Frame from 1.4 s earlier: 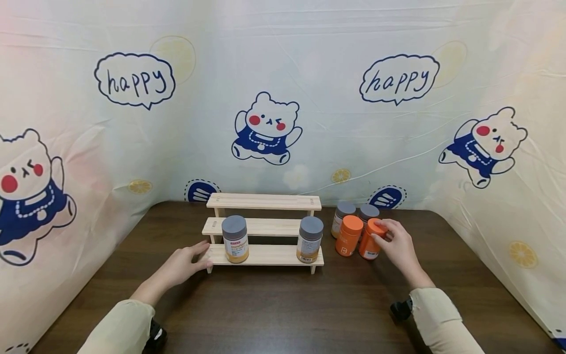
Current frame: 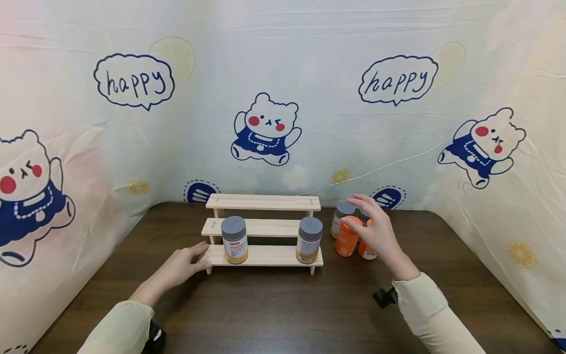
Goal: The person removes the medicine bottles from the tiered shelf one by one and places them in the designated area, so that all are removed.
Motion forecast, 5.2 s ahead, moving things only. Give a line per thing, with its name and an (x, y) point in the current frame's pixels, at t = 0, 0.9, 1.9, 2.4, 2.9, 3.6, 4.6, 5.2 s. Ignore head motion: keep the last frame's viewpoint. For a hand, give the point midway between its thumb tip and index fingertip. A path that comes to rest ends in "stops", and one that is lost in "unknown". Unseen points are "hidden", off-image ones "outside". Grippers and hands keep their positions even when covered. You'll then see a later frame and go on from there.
gray-capped medicine bottle with white and yellow label: (309, 241) (309, 241) (308, 241) (310, 241) (319, 243) (344, 247) (355, 254) (355, 254)
right hand: (337, 212) (301, 230) (299, 232) (300, 233) (312, 235) (338, 239) (349, 248) (349, 248)

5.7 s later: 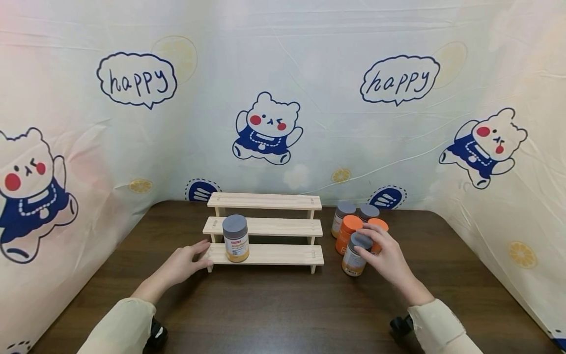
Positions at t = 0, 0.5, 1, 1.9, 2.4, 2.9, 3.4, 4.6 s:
gray-capped medicine bottle with white and yellow label: (236, 239) (236, 239) (236, 239) (236, 239) (236, 238) (235, 239) (238, 239) (283, 241)
right hand: (349, 242) (329, 223) (283, 217) (232, 228) (222, 233) (222, 232) (224, 233) (272, 234)

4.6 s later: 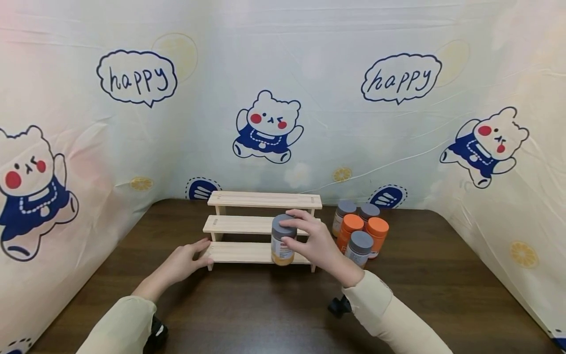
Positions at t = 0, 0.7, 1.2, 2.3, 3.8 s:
gray-capped medicine bottle with white and yellow label: (283, 240) (333, 230) (377, 222) (388, 253) (382, 256)
right hand: (272, 233) (328, 221) (377, 215) (383, 242) (377, 248)

